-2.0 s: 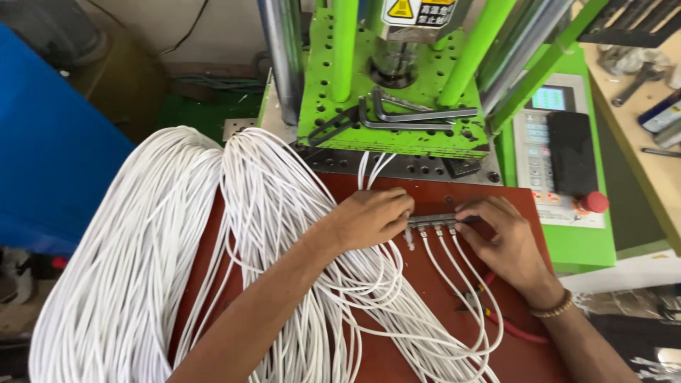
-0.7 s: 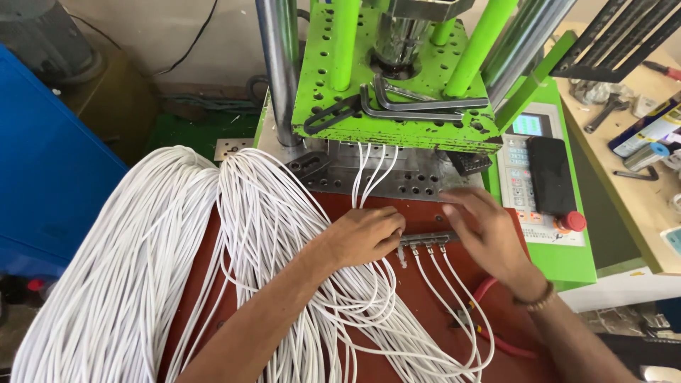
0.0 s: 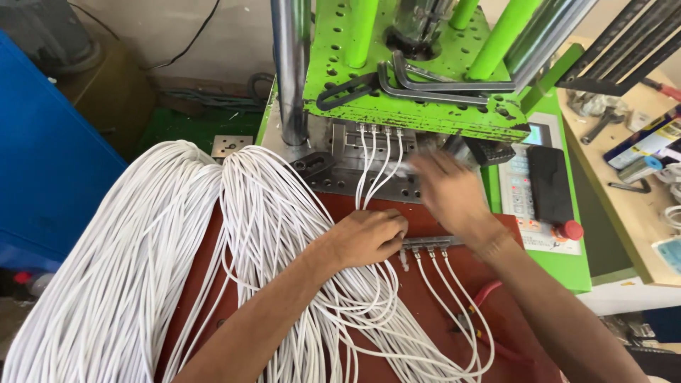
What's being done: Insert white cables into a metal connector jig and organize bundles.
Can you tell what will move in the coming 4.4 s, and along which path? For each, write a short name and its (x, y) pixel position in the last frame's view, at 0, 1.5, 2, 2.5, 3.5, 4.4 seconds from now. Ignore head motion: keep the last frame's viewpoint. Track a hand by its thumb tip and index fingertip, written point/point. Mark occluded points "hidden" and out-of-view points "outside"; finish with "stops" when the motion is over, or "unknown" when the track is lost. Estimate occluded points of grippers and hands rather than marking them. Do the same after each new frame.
metal connector jig bar: (426, 242) (469, 241) (469, 241) (457, 275) (467, 293) (434, 230)
metal connector jig bar: (378, 129) hidden (389, 213) stops
bunch of three white cables: (449, 290) (449, 290) (449, 290) (449, 303) (443, 300) (423, 272)
bunch of three white cables: (370, 181) (424, 180) hidden hidden hidden hidden
left hand: (398, 242)/(396, 233) (412, 214)/(414, 243) unknown
right hand: (425, 176)/(418, 163) (414, 135)/(417, 137) (424, 216)/(435, 205) (459, 259)/(436, 230) (455, 241)/(434, 218) (441, 213)/(421, 191)

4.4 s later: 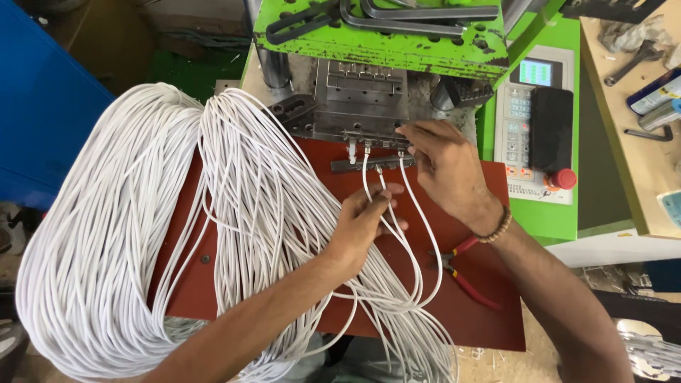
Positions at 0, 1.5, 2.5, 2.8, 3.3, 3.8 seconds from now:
metal connector jig bar: (363, 135) (378, 203) (374, 209) (373, 209) (377, 207) (386, 157)
bunch of three white cables: (396, 211) (404, 247) (407, 252) (406, 247) (407, 246) (403, 212)
left hand: (387, 195)/(400, 193) (381, 199)/(389, 188) (395, 204)/(397, 208) (425, 238)/(437, 245) (404, 229)/(434, 242) (398, 190)/(421, 207)
right hand: (423, 155)/(401, 130) (431, 183)/(408, 155) (429, 186)/(406, 160) (430, 185)/(406, 160) (432, 186)/(409, 162) (435, 153)/(416, 130)

